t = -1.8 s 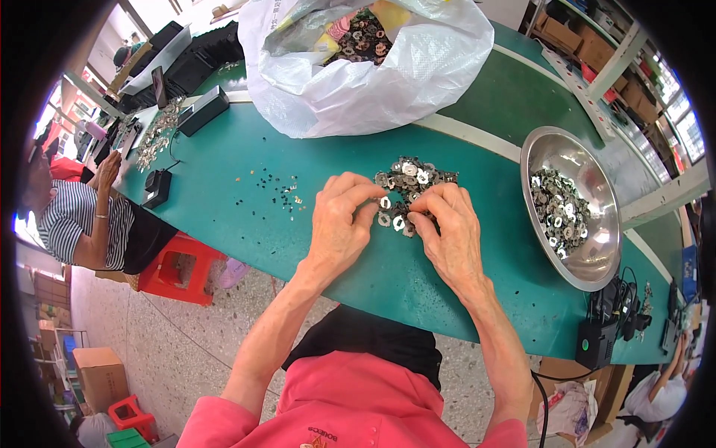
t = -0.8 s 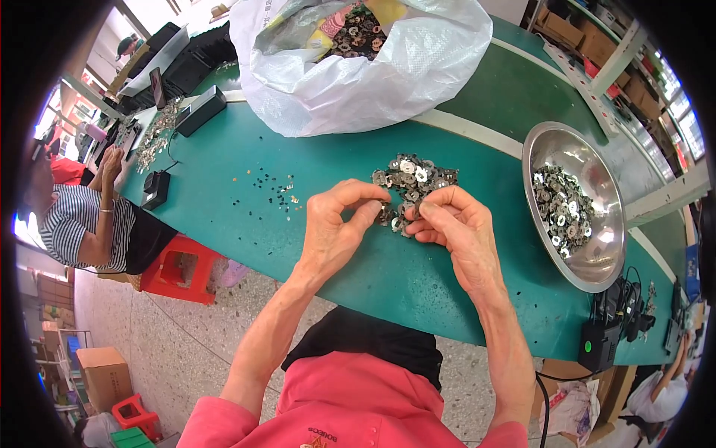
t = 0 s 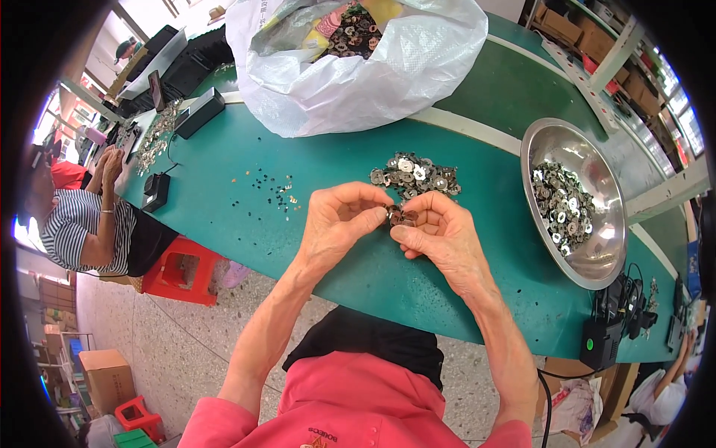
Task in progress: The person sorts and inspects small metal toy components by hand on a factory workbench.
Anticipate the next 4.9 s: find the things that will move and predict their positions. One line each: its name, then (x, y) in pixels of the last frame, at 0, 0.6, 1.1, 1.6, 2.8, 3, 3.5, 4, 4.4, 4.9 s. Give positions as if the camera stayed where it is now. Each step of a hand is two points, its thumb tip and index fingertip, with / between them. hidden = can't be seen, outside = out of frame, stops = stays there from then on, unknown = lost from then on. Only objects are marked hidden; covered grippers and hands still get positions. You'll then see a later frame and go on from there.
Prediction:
handful of small metal washers: (407, 218) (405, 215) (405, 219) (401, 221) (400, 217) (397, 218) (426, 230) (435, 230) (437, 230) (447, 226)
left hand: (382, 212)/(388, 202) (382, 212)/(388, 202) (383, 212)/(385, 204) (381, 209)/(373, 209) (393, 222)/(398, 208) (393, 217)/(397, 208) (382, 208)/(383, 200) (368, 189)/(378, 184) (389, 218)/(391, 213) (386, 227)/(388, 220)
right hand: (396, 228)/(402, 215) (403, 219)/(405, 212) (410, 217)/(411, 212) (408, 218)/(407, 213) (407, 216)/(402, 217) (403, 219)/(398, 220) (419, 212)/(416, 208) (430, 199)/(421, 204) (414, 225)/(420, 213) (427, 214)/(429, 213)

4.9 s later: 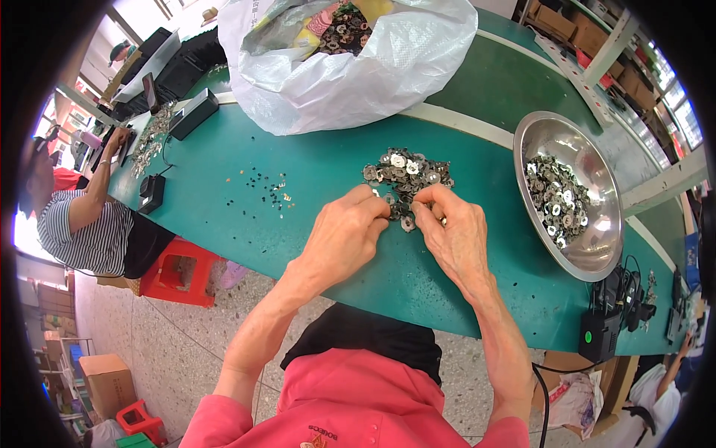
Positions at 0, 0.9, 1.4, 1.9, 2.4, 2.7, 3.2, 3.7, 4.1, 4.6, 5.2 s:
handful of small metal washers: (441, 221) (434, 221) hidden hidden hidden (441, 215) (440, 220) (438, 224) (447, 217) (449, 213) (451, 207)
small bunch of metal washers: hidden (379, 191) (357, 186) (365, 191) (374, 196) (371, 193) (384, 202) (370, 193) (368, 195) (366, 197) (364, 200)
left hand: (379, 222)/(382, 216) (375, 183)/(388, 177) (382, 193)/(383, 184) (382, 215)/(387, 208) (379, 197)/(382, 195) (377, 193)/(385, 190) (379, 191)/(393, 192) (379, 193)/(389, 193) (373, 225)/(375, 215) (373, 230)/(376, 225) (355, 185)/(365, 190)
right hand: (420, 209)/(423, 208) (427, 201)/(419, 202) (430, 198)/(424, 198) (422, 218)/(427, 214) (417, 207)/(418, 218) (417, 213)/(421, 214) (415, 215)/(415, 221) (428, 202)/(419, 201) (415, 217)/(415, 218) (411, 229)/(415, 227) (459, 177)/(448, 186)

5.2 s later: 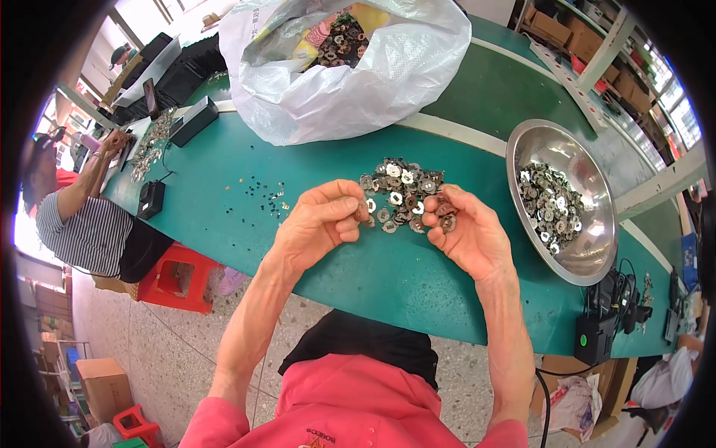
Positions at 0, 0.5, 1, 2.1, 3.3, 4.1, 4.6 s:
handful of small metal washers: (445, 215) (449, 220) (437, 227) (443, 231) hidden (423, 224) (421, 227)
small bunch of metal washers: (360, 208) (345, 206) hidden (352, 192) (354, 185) (367, 218) (366, 216)
left hand: (351, 194)/(361, 198) (365, 203)/(374, 205) (381, 204)/(384, 200) (378, 191)/(382, 195) (358, 169)/(370, 175) (377, 218)/(384, 213) (376, 219)/(380, 214)
right hand: (453, 186)/(442, 195) (420, 208)/(421, 213) (415, 221)/(417, 219) (427, 212)/(421, 207) (414, 229)/(419, 226) stops

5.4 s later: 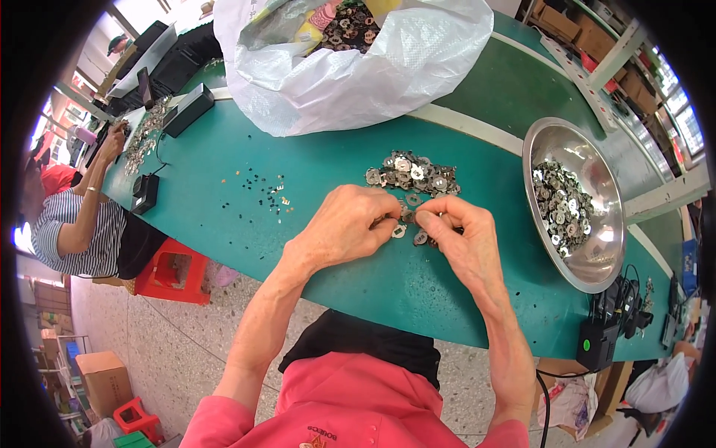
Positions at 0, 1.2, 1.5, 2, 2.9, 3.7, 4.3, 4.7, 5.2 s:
handful of small metal washers: (450, 223) (445, 240) (441, 248) (451, 252) hidden hidden hidden hidden hidden
small bunch of metal washers: (378, 222) (374, 194) hidden hidden hidden hidden hidden hidden hidden
handful of small metal washers: hidden hidden hidden hidden hidden hidden (448, 224) (434, 235) (429, 225)
left hand: (388, 222)/(391, 218) (402, 202)/(402, 204) (448, 224)/(451, 219) (455, 242)/(470, 231) (371, 162)/(380, 160) (400, 202)/(406, 190) (418, 232)/(424, 215) (399, 191)/(406, 184) (401, 190)/(407, 187)
right hand: (423, 219)/(420, 218) (436, 199)/(426, 213) (436, 206)/(418, 205) (445, 198)/(427, 195) (557, 162)/(551, 157) (429, 242)/(430, 232) (432, 230)/(434, 217) (429, 246)/(431, 232) (417, 237)/(417, 220)

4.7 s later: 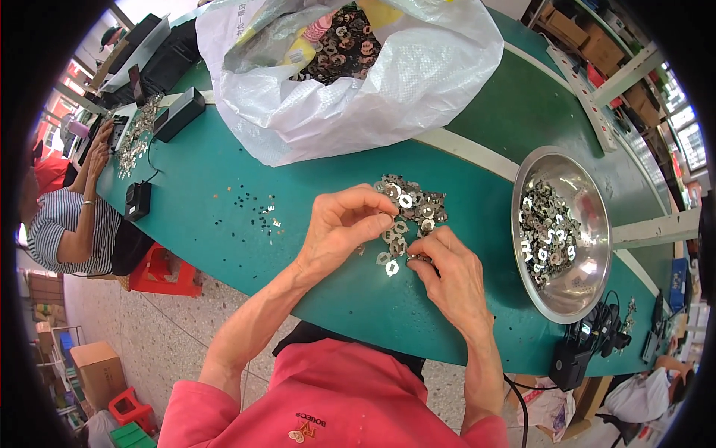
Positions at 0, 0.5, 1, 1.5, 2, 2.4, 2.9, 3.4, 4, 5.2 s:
handful of small metal washers: (418, 258) (415, 250) (410, 241) (411, 270) (380, 263) (386, 254) (423, 242) hidden hidden (413, 272)
small bunch of metal washers: hidden (388, 226) (393, 237) (368, 202) (364, 209) (363, 208) (363, 240) (314, 223) (329, 243) (359, 233)
left hand: (386, 219)/(393, 213) (388, 219)/(395, 214) (398, 245)/(404, 238) (364, 195)/(378, 190) (359, 189)/(369, 194) (368, 204)/(375, 201) (360, 244)/(370, 228) (311, 198)/(322, 209) (354, 239)/(357, 230) (352, 225)/(359, 219)
right hand: (414, 268)/(416, 255) (402, 260)/(403, 244) (409, 250)/(414, 241) (410, 274)/(410, 258) (385, 271)/(382, 259) (387, 265)/(391, 261) (438, 234)/(427, 234) (437, 232)/(427, 246) (396, 250)/(401, 243) (411, 280)/(417, 270)

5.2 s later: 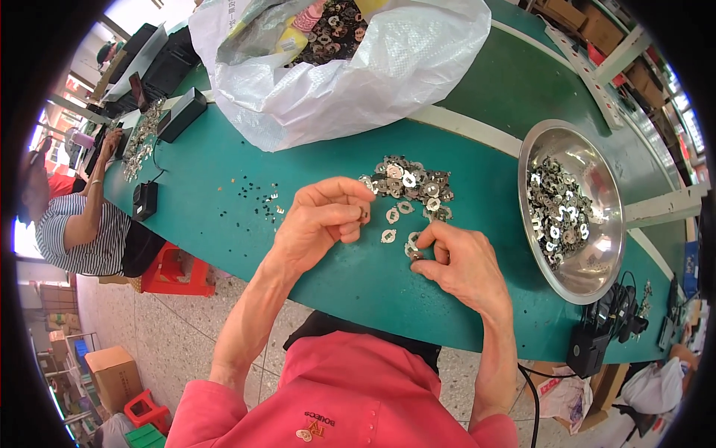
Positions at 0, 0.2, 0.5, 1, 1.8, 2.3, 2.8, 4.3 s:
handful of small metal washers: (421, 254) (425, 246) (432, 231) (446, 238) (428, 240) (440, 249) (409, 257) hidden
small bunch of metal washers: (362, 214) (361, 216) (345, 231) (351, 232) (361, 234) (370, 247) (371, 246) hidden
flat silver metal washer: (388, 235) (388, 235) (388, 236) (390, 235) (378, 243) (378, 242) (375, 244) hidden
left hand: (354, 206)/(362, 200) (370, 219)/(382, 217) (373, 236)/(378, 233) (380, 252)/(389, 242) (368, 240)/(371, 233) (370, 255)/(371, 243) (371, 256)/(371, 240) (583, 192)/(586, 179)
right hand: (419, 263)/(425, 252) (422, 270)/(429, 262) (433, 241)/(442, 242) (422, 242)/(422, 234) (429, 225)/(425, 233) (433, 221)/(427, 224) (386, 260)/(391, 252) (609, 197)/(604, 190)

